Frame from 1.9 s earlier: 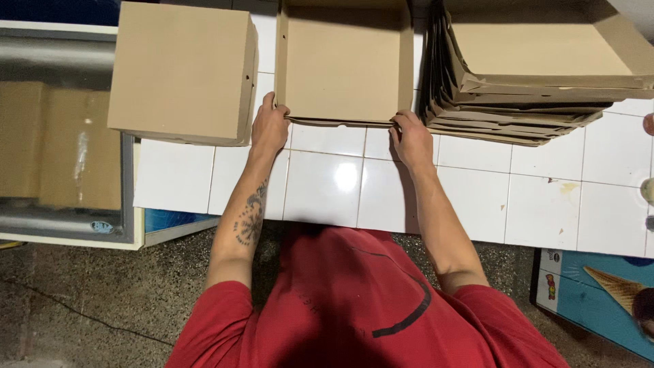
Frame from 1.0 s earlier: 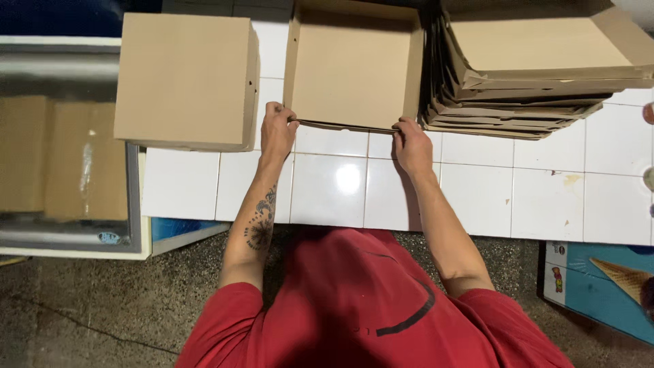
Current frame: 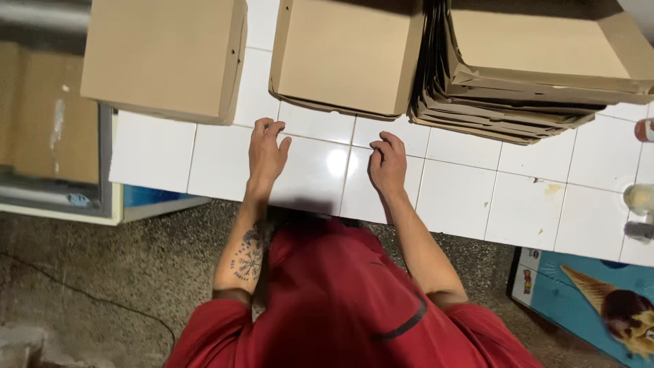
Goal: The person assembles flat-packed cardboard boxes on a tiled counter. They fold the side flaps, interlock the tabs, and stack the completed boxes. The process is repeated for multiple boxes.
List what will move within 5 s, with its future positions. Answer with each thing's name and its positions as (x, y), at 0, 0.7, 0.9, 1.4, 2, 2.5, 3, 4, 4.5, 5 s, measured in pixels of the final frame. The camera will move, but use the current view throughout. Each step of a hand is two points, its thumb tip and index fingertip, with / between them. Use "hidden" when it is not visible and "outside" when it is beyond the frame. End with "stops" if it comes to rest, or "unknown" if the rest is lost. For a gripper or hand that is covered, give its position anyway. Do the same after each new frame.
nested pair of open cardboard trays: (347, 51) (347, 51) (347, 51) (347, 51) (346, 43) (336, 60) (319, 120) (527, 52) (540, 31) (525, 26)
left hand: (288, 140)/(283, 127) (224, 148)/(220, 137) (178, 146)/(173, 136) (169, 154)/(170, 148) (234, 176)/(237, 169) (280, 97)/(259, 70) (255, 155)/(255, 132) (430, 79)/(430, 80) (479, 38)/(473, 39) (488, 20)/(475, 37)
right hand: (380, 151)/(373, 147) (361, 164)/(355, 161) (323, 168)/(317, 166) (275, 171)/(276, 165) (392, 100)/(392, 106) (377, 134)/(388, 121) (374, 188)/(376, 175) outside outside outside

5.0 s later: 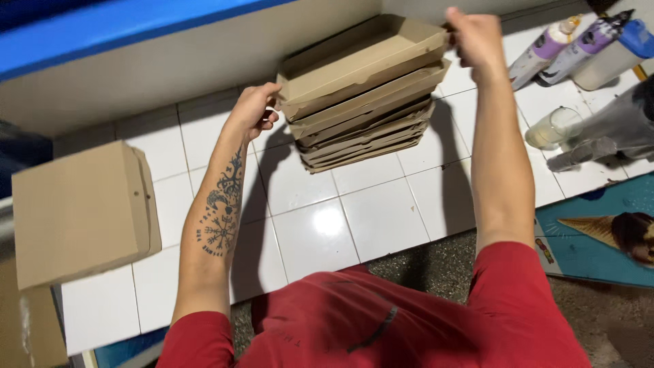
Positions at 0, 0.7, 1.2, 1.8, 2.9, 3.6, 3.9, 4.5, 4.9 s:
nested pair of open cardboard trays: (361, 61) (348, 73) (348, 73) (348, 73) (348, 73) (348, 73) (348, 73) (348, 73) hidden
brown cardboard box lid: (77, 215) (77, 215) (77, 215) (66, 209) (216, 161) (209, 145) (236, 221) (233, 286) (234, 262)
left hand: (282, 86)/(282, 99) (143, 250)/(141, 243) (45, 288)/(24, 298) (26, 269)/(17, 270) (175, 211)/(171, 208) (170, 228)/(152, 209) (179, 242)/(171, 229) (177, 298)/(167, 271) (176, 270)/(171, 252)
right hand: (448, 9)/(451, 34) (256, 240)/(255, 244) (149, 261)/(152, 261) (108, 243)/(127, 232) (270, 185)/(276, 178) (279, 195)/(279, 181) (289, 223)/(279, 191) (275, 276)/(272, 245) (290, 257)/(294, 239)

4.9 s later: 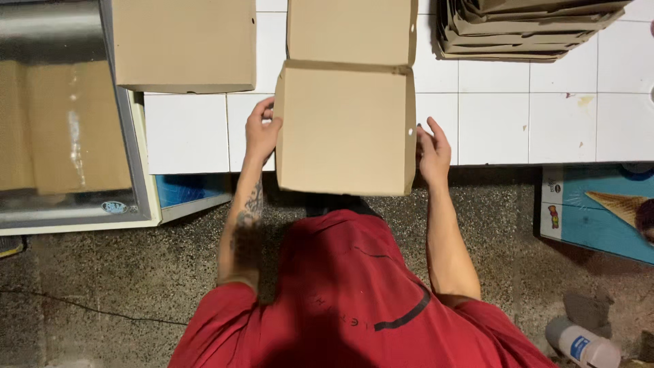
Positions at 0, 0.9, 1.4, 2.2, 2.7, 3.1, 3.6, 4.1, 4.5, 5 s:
brown cardboard box lid: (345, 129) (350, 102) (353, 103) (354, 104) (356, 107) (353, 111) (345, 112) (344, 113) (349, 107) (345, 125)
left hand: (277, 121)/(274, 100) (365, 120)/(368, 112) (423, 147)/(411, 139) (425, 141)/(414, 139) (354, 129)/(355, 126) (287, 171)/(284, 156) (295, 170)/(287, 153) (281, 178)/(283, 155) (291, 114)/(287, 100) (287, 165)/(278, 137)
right hand: (422, 135)/(428, 118) (422, 155)/(419, 149) (414, 163)/(415, 159) (424, 178)/(425, 157) (434, 154)/(430, 141) (314, 176)/(310, 169) (305, 171)/(303, 170) (302, 171)/(303, 172) (323, 155)/(321, 153) (322, 186)/(326, 165)

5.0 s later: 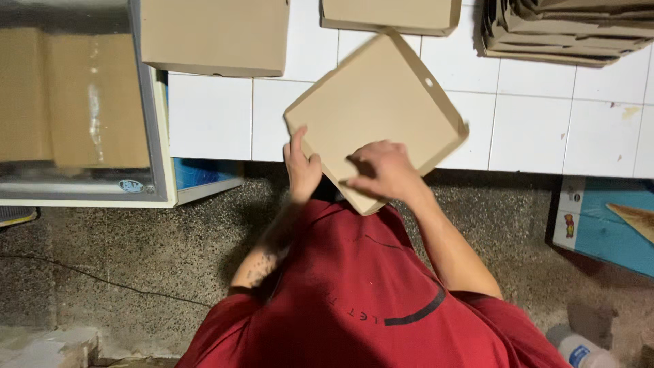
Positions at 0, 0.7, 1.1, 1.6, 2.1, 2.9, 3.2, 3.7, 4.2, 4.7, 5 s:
brown cardboard box lid: (376, 121) (403, 100) (405, 103) (404, 102) (403, 103) (412, 156) (434, 172) (397, 112) (381, 100) (387, 102) (388, 97)
left hand: (310, 158)/(303, 128) (343, 162)/(340, 158) (343, 161)/(341, 154) (343, 162)/(343, 145) (326, 148)/(330, 130) (344, 181)/(341, 183) (385, 235)/(385, 235) (344, 171)/(348, 168) (343, 166)/(340, 165) (335, 156)/(331, 148) (323, 156)/(316, 136)
right hand: (347, 184)/(352, 161) (410, 177)/(402, 153) (360, 165)/(359, 161) (359, 166)/(356, 161) (354, 175)/(352, 166) (439, 236)/(426, 232) (475, 237)/(470, 229) (442, 170)/(440, 163) (438, 149)/(428, 145) (347, 167)/(348, 157) (350, 155)/(351, 154)

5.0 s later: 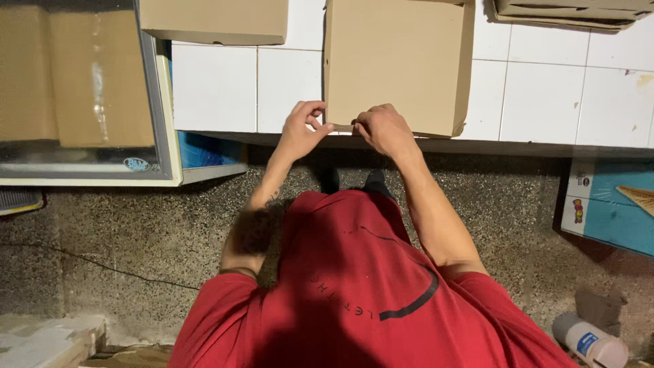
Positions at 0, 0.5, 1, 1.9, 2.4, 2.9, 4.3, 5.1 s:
brown cardboard box lid: (398, 63) (398, 64) (400, 67) (400, 69) (397, 68) (397, 72) (385, 89) (394, 56)
left hand: (331, 127)/(324, 106) (334, 129)/(326, 107) (336, 126)/(328, 127) (332, 128)/(326, 119) (317, 129)/(320, 121) (321, 123)/(326, 100) (319, 40)/(299, 12) (311, 76)/(309, 50)
right hand: (358, 127)/(359, 126) (357, 128)/(355, 128) (359, 143)/(346, 130) (342, 131)/(344, 134) (341, 130)/(343, 133) (458, 111)/(472, 89) (453, 134)/(459, 113) (477, 110)/(492, 81)

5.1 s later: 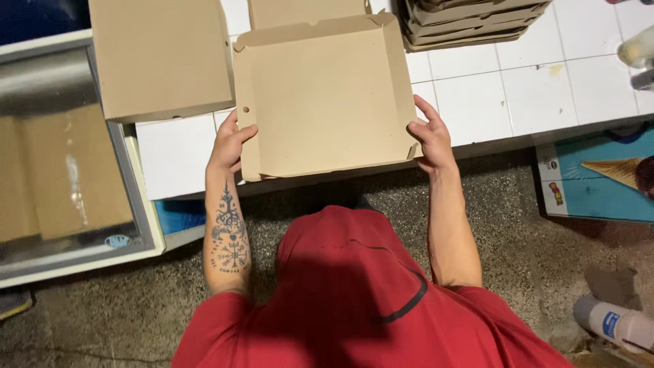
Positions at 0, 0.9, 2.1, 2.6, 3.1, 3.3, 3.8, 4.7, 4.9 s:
brown cardboard box lid: (327, 97) (264, 23) outside hidden hidden hidden hidden (328, 16) (328, 16)
brown cardboard box base: (307, 10) outside (341, 86) (337, 101) (335, 113) (333, 115) (333, 111) (339, 100) (346, 93)
left hand: (258, 128)/(253, 106) (207, 72)/(190, 51) outside (363, 151)/(367, 143) (381, 172)/(380, 165) (381, 168)/(378, 168) (381, 164)/(378, 166) (386, 70)/(378, 77) (399, 78)/(382, 72)
right hand: (411, 126)/(416, 100) (363, 57)/(370, 28) (386, 167)/(395, 166) (399, 167)/(398, 142) (391, 165)/(393, 155) (388, 166)/(393, 155) (398, 164)/(396, 154) (391, 58)/(386, 58) (385, 53)/(380, 50)

